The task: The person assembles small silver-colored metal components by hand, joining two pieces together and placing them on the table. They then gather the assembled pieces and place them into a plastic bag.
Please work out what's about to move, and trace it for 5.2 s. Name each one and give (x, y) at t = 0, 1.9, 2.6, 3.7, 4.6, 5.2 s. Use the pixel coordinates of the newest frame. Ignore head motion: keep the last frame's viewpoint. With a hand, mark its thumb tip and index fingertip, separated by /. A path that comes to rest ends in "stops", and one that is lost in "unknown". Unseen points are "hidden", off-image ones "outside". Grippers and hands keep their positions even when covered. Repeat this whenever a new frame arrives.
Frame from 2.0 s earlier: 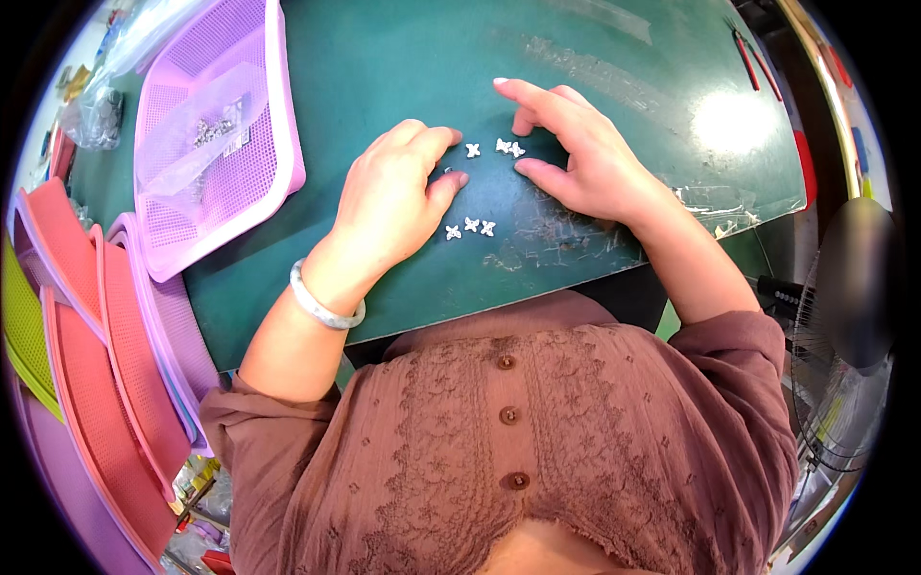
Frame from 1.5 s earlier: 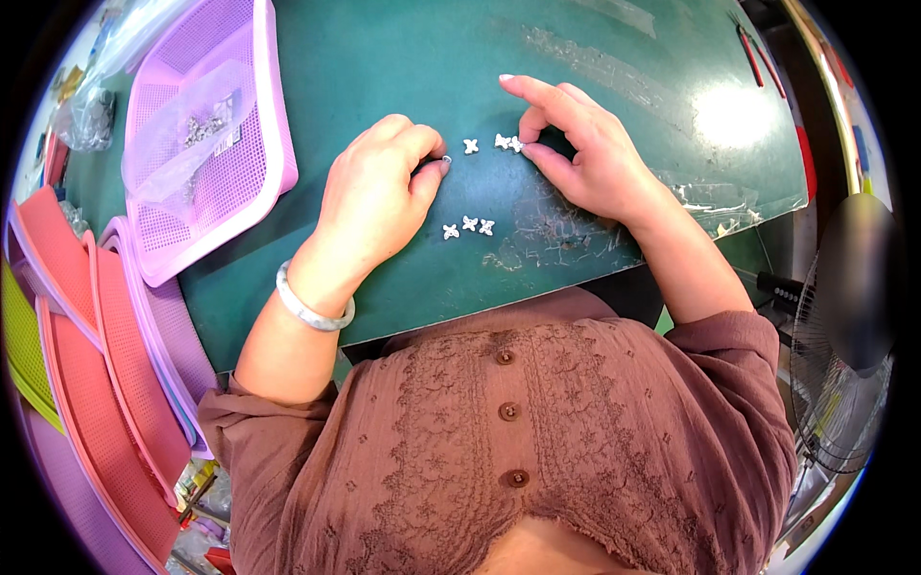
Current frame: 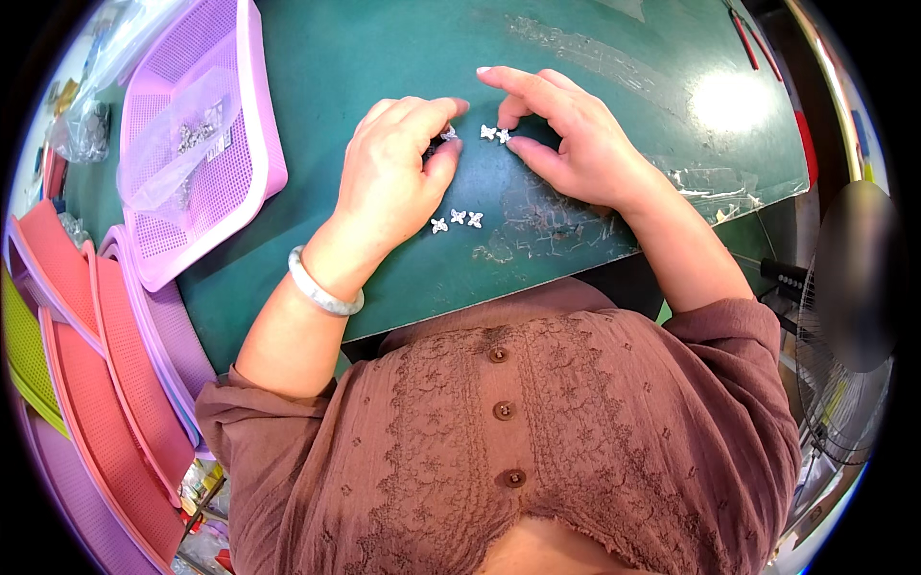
small silver cross-shaped piece: (449, 134) (491, 123) (493, 125) (491, 127) (508, 112) hidden
joined silver cross-shaped pieces: (495, 134) (507, 122) (507, 124) (506, 124) (511, 109) hidden
left hand: (452, 144)/(458, 120) (483, 138)/(476, 120) (486, 139)/(479, 122) (489, 142)/(475, 127) (504, 89)/(524, 89) outside
right hand: (525, 140)/(487, 78) (521, 129)/(500, 49) (523, 130)/(499, 49) (526, 129)/(500, 47) (532, 117)/(523, 52) (532, 117)/(519, 77)

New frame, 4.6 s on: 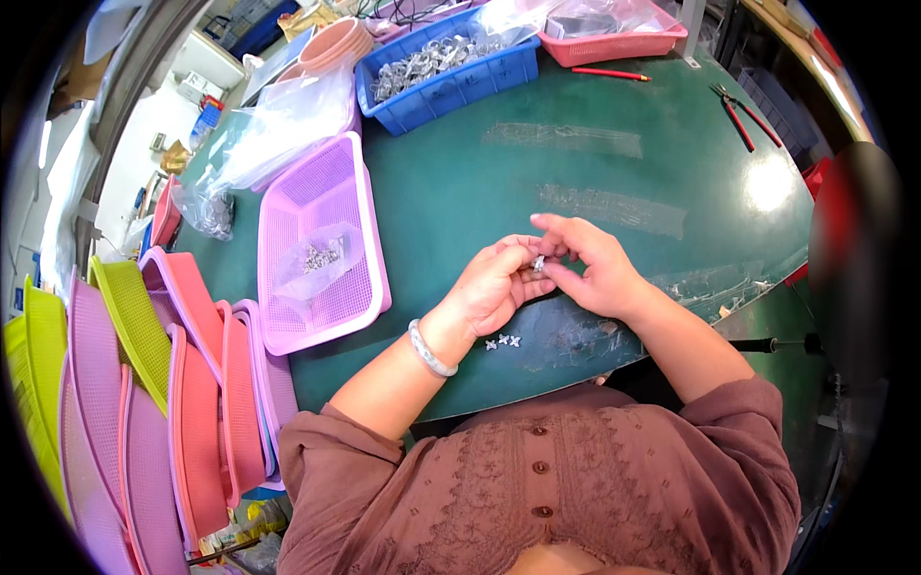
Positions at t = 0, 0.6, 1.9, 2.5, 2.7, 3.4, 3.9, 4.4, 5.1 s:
bunch of three silver cross-shaped pieces: (502, 341) (502, 341) (502, 341) (502, 341) (502, 341) (508, 341) (455, 364) (381, 402) (394, 385)
left hand: (535, 247)/(549, 245) (497, 171)/(505, 165) (421, 73)/(422, 54) (487, 220)/(487, 195) (499, 342)/(499, 317) (507, 348)/(510, 333) (456, 348)/(465, 343) (366, 386)/(387, 383) (373, 375)/(396, 362)
right hand: (555, 266)/(540, 222) (555, 265)/(542, 238) (559, 266)/(550, 255) (569, 247)/(552, 231) (551, 272)/(526, 250) (529, 295)/(507, 266) (528, 306)/(519, 283) (516, 311)/(505, 295) (498, 350)/(482, 344)

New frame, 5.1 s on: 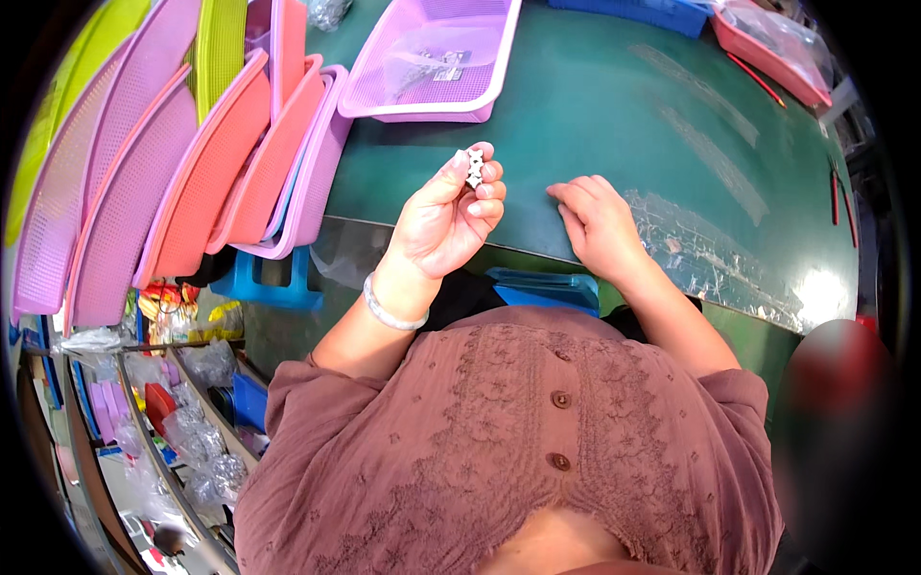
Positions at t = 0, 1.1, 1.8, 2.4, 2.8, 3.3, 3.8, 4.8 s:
bunch of three silver cross-shaped pieces: (473, 168) (262, 412) (196, 407) (134, 311) (125, 333) (128, 338) (132, 322) (132, 287)
left hand: (455, 151)/(486, 149) (257, 410)/(261, 398) (195, 402)/(198, 398) (140, 315)/(139, 310) (131, 334)/(126, 327) (137, 342)/(126, 325) (141, 326)/(126, 304) (144, 292)/(131, 270)
right hand: (568, 208)/(556, 194) (557, 223)/(530, 206) (271, 199)/(272, 195) (190, 255)/(193, 247) (130, 333)/(134, 325) (133, 338)/(136, 330) (138, 321)/(142, 315) (136, 283)/(139, 278)

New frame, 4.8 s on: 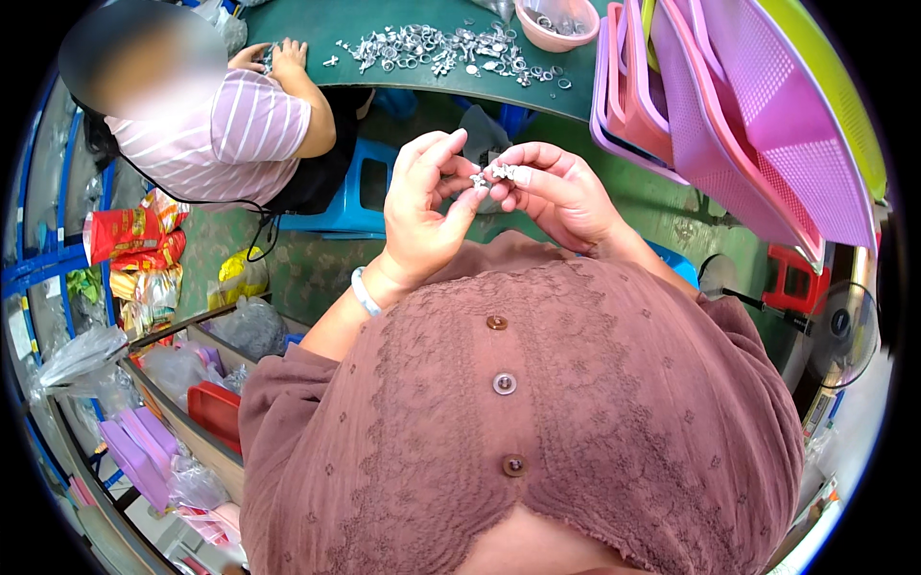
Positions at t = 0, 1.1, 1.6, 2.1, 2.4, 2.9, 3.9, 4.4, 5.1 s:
bunch of three silver cross-shaped pieces: (492, 175) (398, 84) (392, 85) (395, 86) stops
left hand: (476, 191)/(467, 140) (398, 88)/(396, 79) (389, 87)/(389, 83) (393, 90)/(391, 83) (398, 89)/(395, 81) (398, 87)/(395, 79) (389, 92)/(396, 84) (394, 91)/(392, 80) (400, 93)/(401, 78)
right hand: (519, 170)/(501, 161) (408, 77)/(403, 77) (400, 78)/(395, 78) (401, 81)/(398, 80) (405, 78)/(401, 77) (407, 76)/(402, 76) (406, 80)/(398, 79) (402, 80)/(398, 79) (414, 82)/(407, 79)

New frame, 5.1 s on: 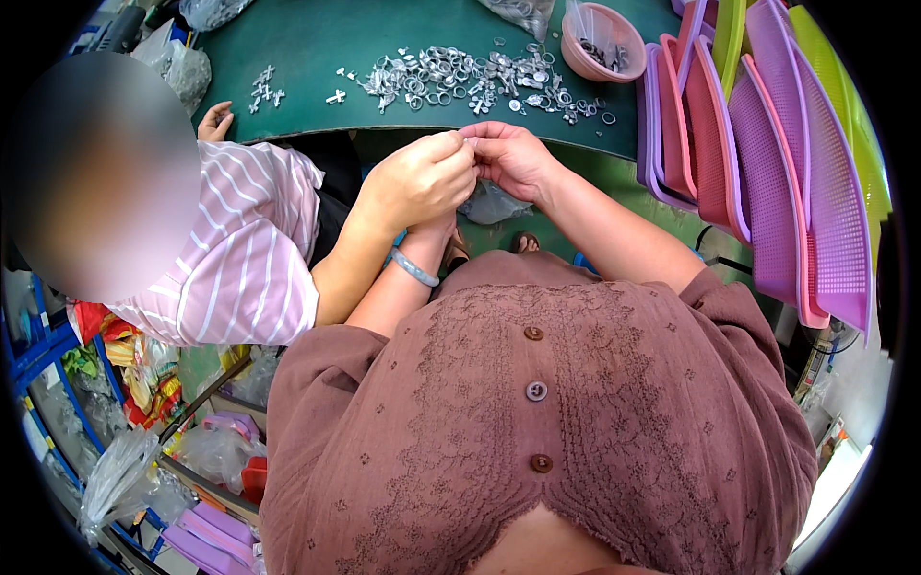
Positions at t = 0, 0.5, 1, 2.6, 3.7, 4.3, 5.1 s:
bunch of three silver cross-shaped pieces: (454, 146) (458, 147) (452, 148) (512, 149) (657, 290) hidden hidden
left hand: (468, 165)/(466, 144) (455, 151)/(447, 137) (449, 150)/(438, 136) (439, 161)/(466, 146) (649, 266)/(660, 263) (709, 312)/(712, 314) (688, 250)/(700, 282)
right hand: (469, 139)/(460, 136) (471, 142)/(463, 136) (478, 142)/(466, 132) (515, 157)/(507, 125) (667, 302)/(692, 279) (705, 340)/(705, 325) (688, 304)/(687, 290)

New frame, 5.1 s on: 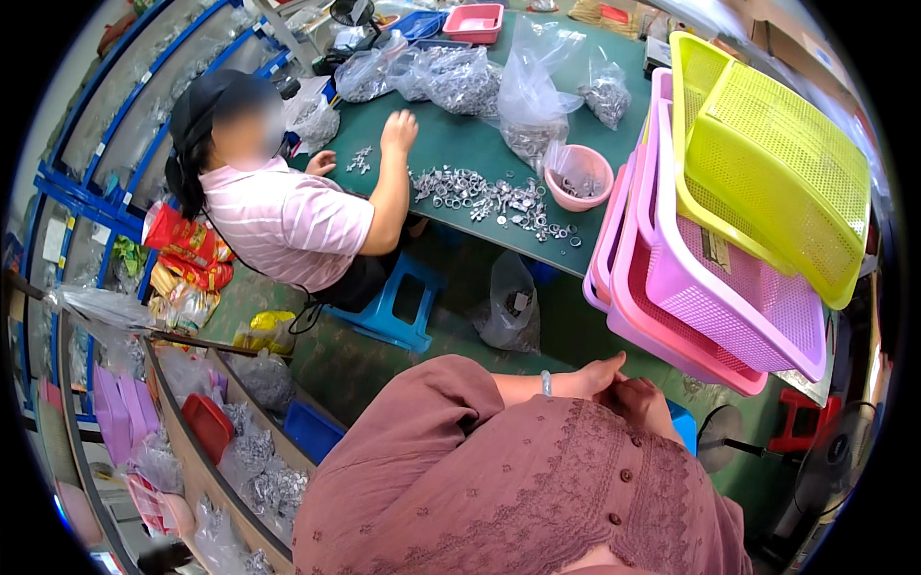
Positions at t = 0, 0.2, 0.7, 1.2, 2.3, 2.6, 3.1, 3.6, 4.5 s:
bunch of three silver cross-shaped pieces: hidden hidden (609, 401) hidden (481, 436) (449, 445) hidden hidden (296, 501)
small clear plastic bag of metal parts: (732, 249) (732, 249) (732, 249) (732, 249) (605, 399) (491, 365) (519, 449) (516, 431) (384, 483)
left hand: (624, 354)/(635, 390) (623, 350)/(636, 372) (596, 377)/(610, 376) (539, 415)/(545, 403) (480, 423)/(487, 413) (446, 433)/(453, 423) (490, 437)/(503, 431) (515, 480)/(520, 474) (276, 505)/(289, 479)
right hand: (614, 407)/(614, 390) (623, 392)/(622, 378) (623, 408)/(620, 393) (743, 268)/(753, 263) (649, 387)/(655, 388) (549, 367)/(552, 370) (524, 455)/(529, 449) (543, 513)/(538, 509) (418, 508)/(413, 506)

